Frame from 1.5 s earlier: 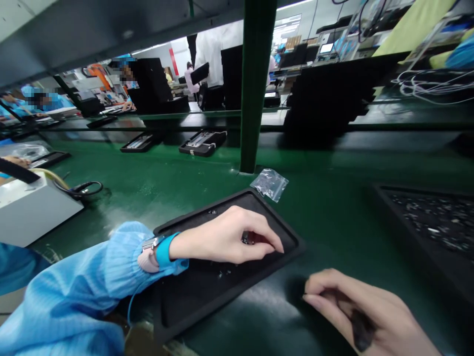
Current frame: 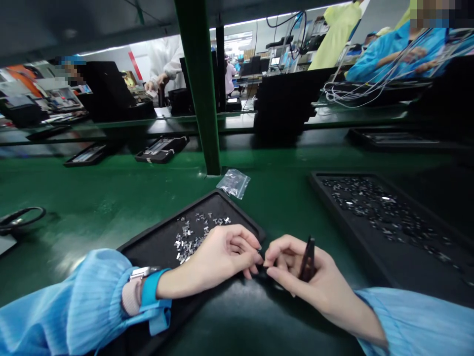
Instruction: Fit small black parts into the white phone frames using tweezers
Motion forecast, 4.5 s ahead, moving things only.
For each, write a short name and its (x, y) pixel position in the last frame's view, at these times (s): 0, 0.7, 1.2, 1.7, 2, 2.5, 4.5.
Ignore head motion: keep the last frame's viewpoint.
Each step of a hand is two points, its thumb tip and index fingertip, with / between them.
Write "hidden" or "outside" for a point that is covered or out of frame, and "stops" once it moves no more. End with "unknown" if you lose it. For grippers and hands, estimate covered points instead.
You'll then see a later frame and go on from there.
black tweezers: (307, 260) (296, 262) (290, 299) (278, 295) (276, 297) (275, 307) (287, 236)
small black part: (264, 265) (263, 253) (260, 262) (263, 260) (263, 261) (263, 262) hidden
left hand: (267, 258)/(259, 252) (262, 262)/(263, 246) (257, 265)/(250, 246) (260, 267)/(251, 248) (259, 268)/(251, 248) (260, 264)/(253, 248) (239, 222)/(241, 223)
right hand: (266, 267)/(266, 263) (271, 256)/(270, 252) (276, 272)/(268, 268) (289, 277)/(269, 275) (290, 279)/(266, 275) (291, 283)/(265, 269) (266, 236)/(272, 238)

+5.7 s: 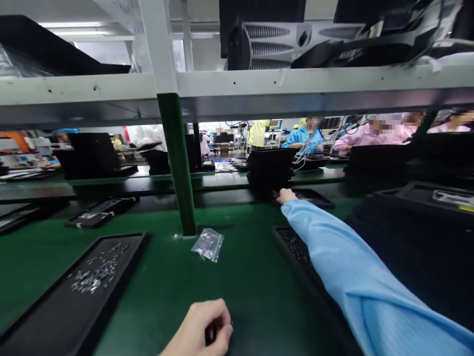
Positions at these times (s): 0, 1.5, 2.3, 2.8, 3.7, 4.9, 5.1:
black tweezers: (276, 195) (299, 319) (235, 287) (234, 290) (230, 297) stops
black tray with white phone frame: (305, 198) outside outside stops
left hand: (226, 325)/(223, 333) (223, 298)/(224, 313) (217, 299)/(224, 301) (218, 316)/(222, 305) (219, 312)/(224, 307) stops
right hand: (272, 194)/(277, 193) (284, 337)/(286, 345) (231, 295)/(232, 300) (234, 296)/(228, 299) (235, 302)/(228, 300) (234, 298)/(228, 299) (234, 298)/(228, 299)

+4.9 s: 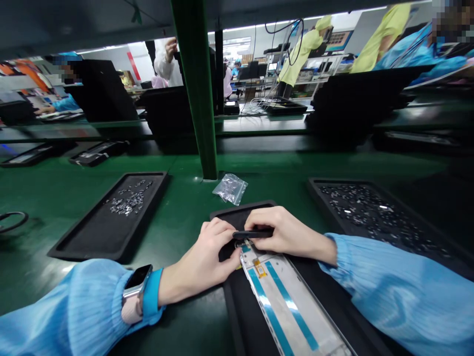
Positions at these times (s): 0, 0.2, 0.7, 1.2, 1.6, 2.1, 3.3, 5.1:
black tweezers: (253, 234) (253, 235) (250, 239) (252, 244) (252, 219) (260, 210) (257, 222) hidden
small clear plastic bag of parts: (230, 189) (230, 189) (230, 189) (230, 189) (230, 189) (230, 189) (230, 189) (207, 187)
left hand: (239, 247)/(244, 244) (240, 246)/(244, 245) (239, 249)/(247, 246) (240, 254)/(248, 249) (241, 250)/(245, 250) (241, 252)/(238, 252) (241, 248)/(242, 256) (204, 194)/(200, 195)
right hand: (256, 238)/(249, 238) (255, 238)/(249, 238) (254, 240)/(250, 241) (253, 241)/(249, 241) (252, 234)/(251, 237) (246, 223)/(251, 230) (244, 232)/(245, 239) unknown

